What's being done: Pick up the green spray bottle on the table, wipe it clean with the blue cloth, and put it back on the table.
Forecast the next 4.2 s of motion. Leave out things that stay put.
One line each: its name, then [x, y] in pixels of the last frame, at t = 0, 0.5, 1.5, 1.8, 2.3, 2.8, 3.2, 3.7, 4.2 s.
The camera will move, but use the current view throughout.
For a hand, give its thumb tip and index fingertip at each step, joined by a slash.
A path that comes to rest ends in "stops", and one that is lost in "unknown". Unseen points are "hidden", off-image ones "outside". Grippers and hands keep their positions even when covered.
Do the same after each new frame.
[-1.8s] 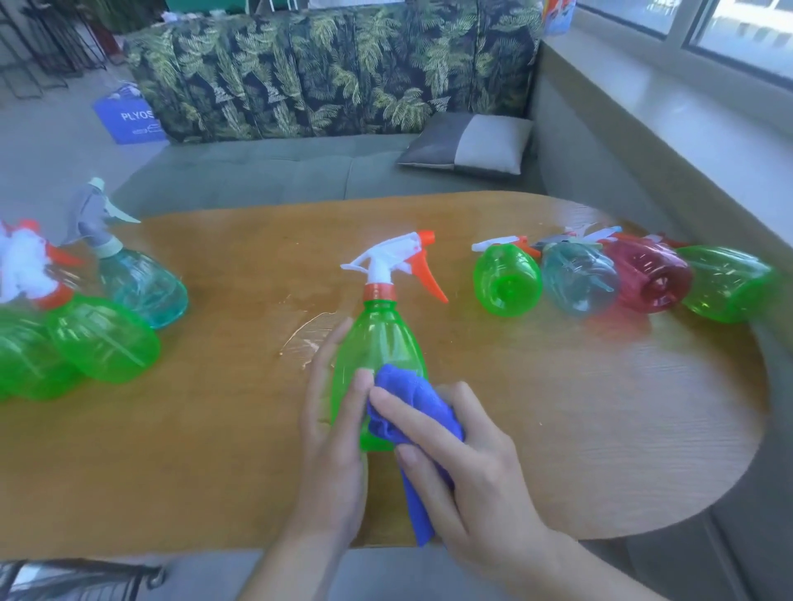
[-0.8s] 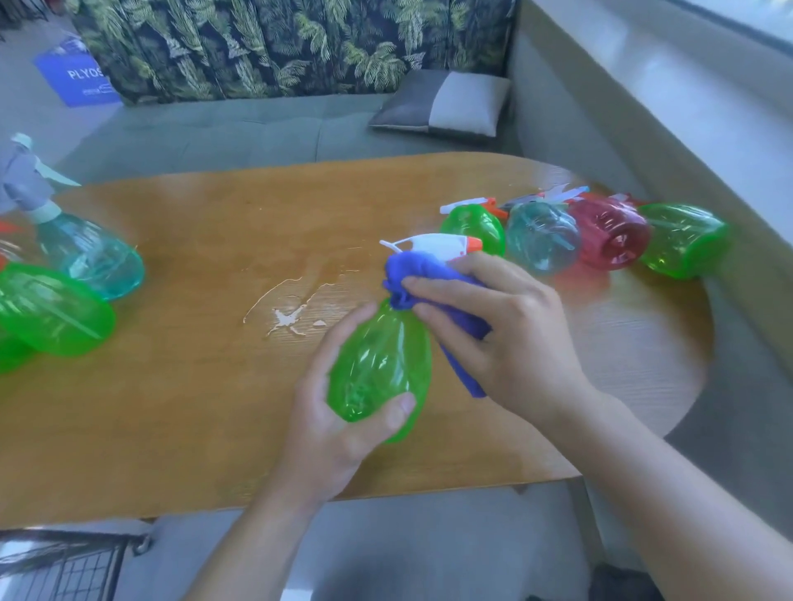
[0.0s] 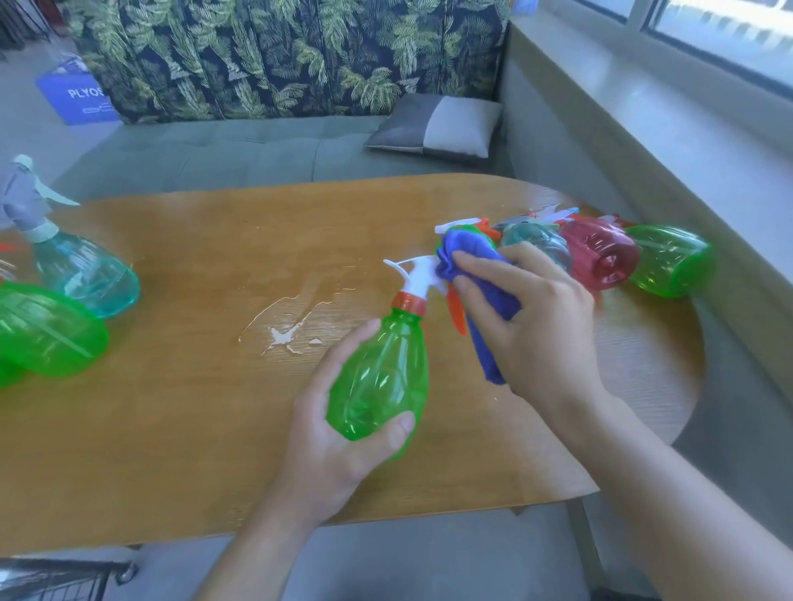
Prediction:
green spray bottle: [384, 369] [384, 374] [369, 359] [346, 351] [376, 363] [361, 354] [353, 329] [367, 336] [365, 335]
blue cloth: [481, 285] [438, 313] [463, 288] [470, 318] [487, 290] [498, 293] [439, 394] [442, 390] [436, 387]
left hand: [411, 414]/[380, 324] [411, 415]/[381, 328] [395, 398]/[360, 310] [371, 383]/[330, 304] [400, 406]/[369, 317] [385, 393]/[352, 305] [343, 360]/[319, 294] [362, 368]/[333, 292] [342, 355]/[343, 295]
right hand: [464, 276]/[460, 256] [424, 309]/[416, 286] [451, 284]/[444, 261] [446, 299]/[435, 286] [473, 271]/[465, 250] [481, 276]/[476, 254] [429, 355]/[412, 332] [426, 352]/[414, 327] [421, 353]/[410, 326]

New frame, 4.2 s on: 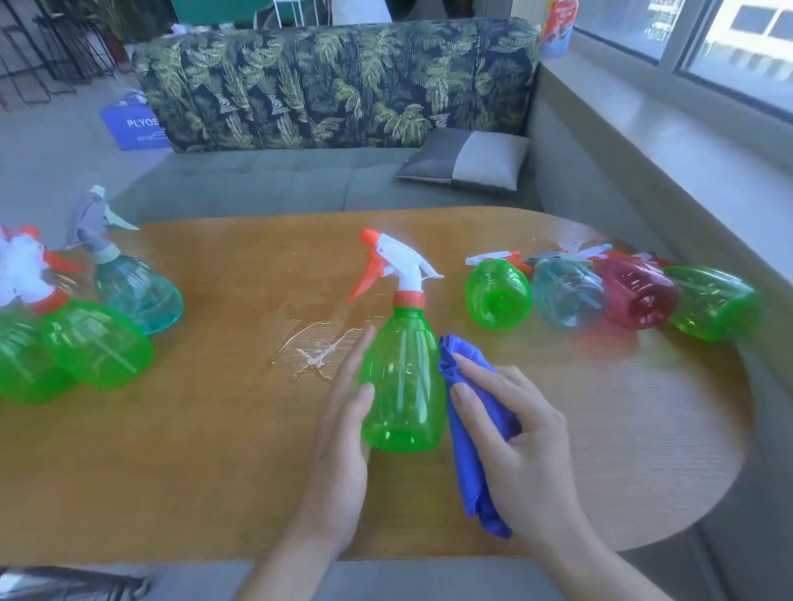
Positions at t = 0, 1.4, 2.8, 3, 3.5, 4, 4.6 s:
green spray bottle: [404, 369] [445, 426] [452, 432] [453, 434] [435, 426] [423, 411] [457, 436]
blue cloth: [475, 427] [515, 336] [544, 316] [523, 327] [547, 370] [540, 372] [532, 318]
left hand: [382, 388]/[383, 328] [446, 433]/[443, 371] [451, 441]/[450, 376] [453, 444]/[454, 379] [440, 432]/[428, 371] [426, 414]/[412, 358] [466, 441]/[458, 375]
right hand: [460, 391]/[450, 363] [504, 335]/[494, 314] [532, 307]/[526, 288] [512, 321]/[504, 300] [519, 327]/[503, 311] [508, 334]/[495, 315] [523, 314]/[515, 291]

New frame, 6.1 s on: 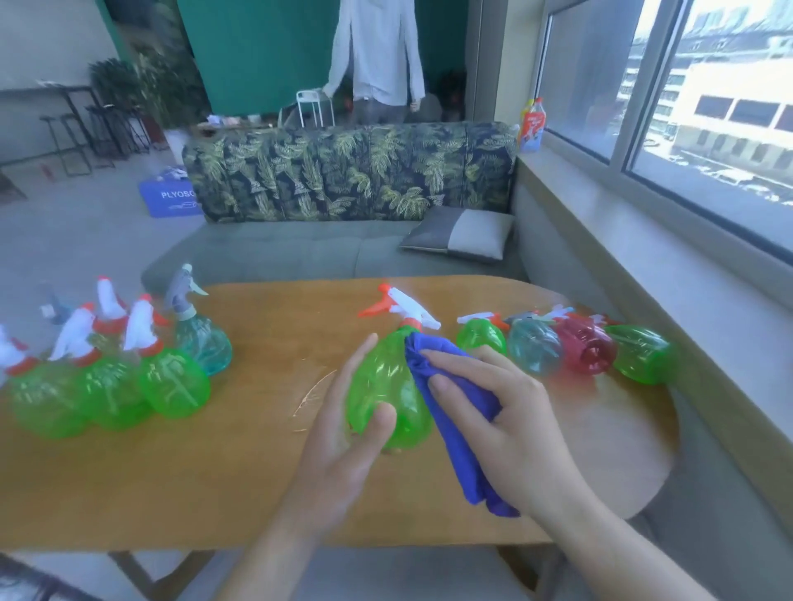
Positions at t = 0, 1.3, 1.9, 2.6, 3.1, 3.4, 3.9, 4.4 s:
green spray bottle: [387, 382] hidden hidden hidden [134, 238] [218, 286] [229, 347] [253, 347]
blue cloth: [456, 415] hidden hidden hidden [410, 421] [372, 407] [306, 398] [302, 374]

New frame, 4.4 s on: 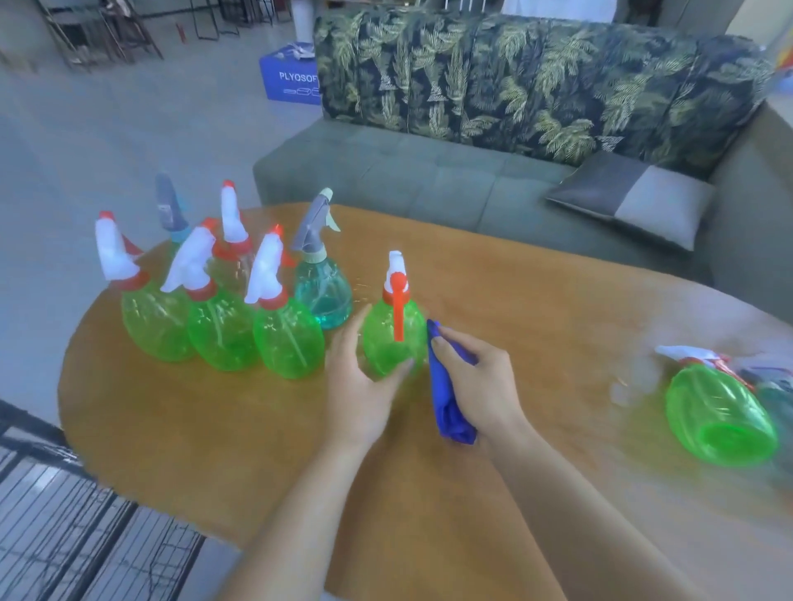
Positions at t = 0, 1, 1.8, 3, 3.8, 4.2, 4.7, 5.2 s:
green spray bottle: [394, 330] [384, 300] stops
green spray bottle: [717, 411] [717, 411] [717, 411] outside [642, 511] [651, 536] [643, 533] [641, 523]
blue cloth: [447, 384] [435, 358] outside outside [785, 556] [693, 509] [713, 518] outside
left hand: [413, 361]/[371, 308] [402, 342]/[350, 307] [691, 451]/[638, 381] outside [624, 513]/[612, 443] [634, 494]/[637, 459] [611, 496]/[618, 457] [575, 491]/[620, 468]
right hand: [438, 339]/[433, 328] [422, 314]/[419, 305] [772, 469]/[755, 446] outside [767, 516]/[757, 479] [687, 501]/[653, 465] [703, 495]/[666, 450] outside/[638, 581]

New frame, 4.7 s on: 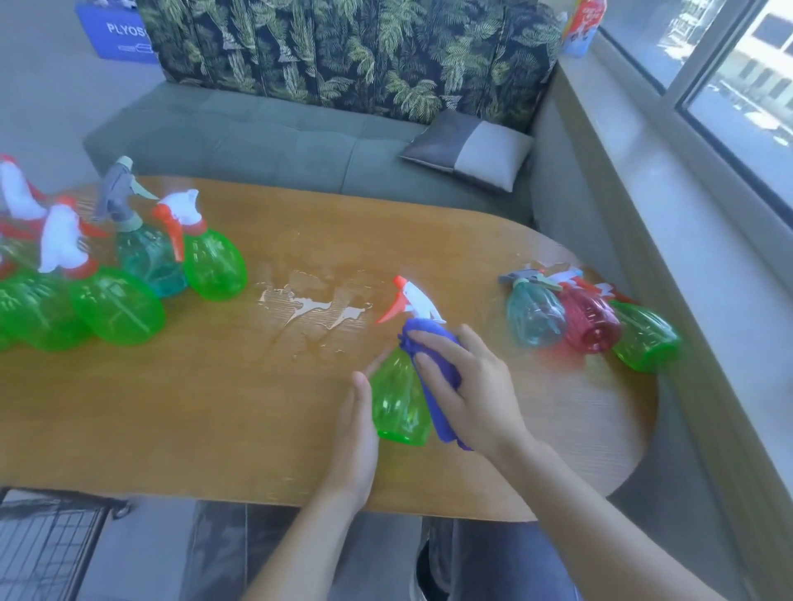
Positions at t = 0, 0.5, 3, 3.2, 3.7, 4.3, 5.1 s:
blue cloth: [434, 366] [405, 433] [428, 377] [410, 418] [433, 383] [403, 462] [453, 421]
left hand: [362, 365]/[392, 345] [352, 372]/[394, 353] [379, 383]/[392, 354] [377, 383]/[393, 354] [381, 384]/[395, 355] [399, 383]/[397, 359] [386, 396]/[396, 350]
right hand: [422, 351]/[413, 330] [401, 437]/[382, 415] [412, 374]/[407, 340] [397, 427]/[384, 395] [424, 365]/[412, 335] [392, 476]/[377, 442] [457, 392]/[441, 369]

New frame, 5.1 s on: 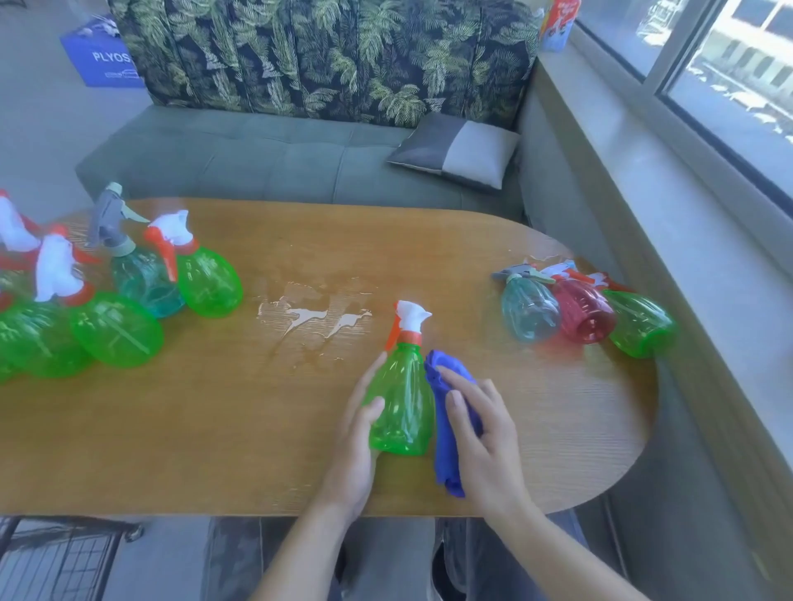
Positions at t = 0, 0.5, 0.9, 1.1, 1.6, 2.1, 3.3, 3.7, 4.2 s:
green spray bottle: [403, 394] [398, 393] [398, 404] [393, 403] [401, 404] [398, 395] [403, 402] [401, 416] [408, 396]
blue cloth: [451, 419] [406, 407] [433, 375] [414, 391] [434, 373] [389, 451] [446, 414] [421, 393] [413, 428]
left hand: [384, 399]/[391, 353] [377, 392]/[390, 357] [377, 393]/[392, 360] [374, 392]/[390, 361] [376, 393]/[392, 363] [368, 375]/[387, 356] [381, 391]/[390, 356] stops
right hand: [453, 390]/[436, 369] [398, 410]/[385, 384] [421, 373]/[410, 344] [402, 397]/[389, 371] [422, 358]/[408, 333] [387, 467]/[366, 445] [439, 393]/[430, 373] [413, 389]/[399, 367] [408, 448]/[389, 425]

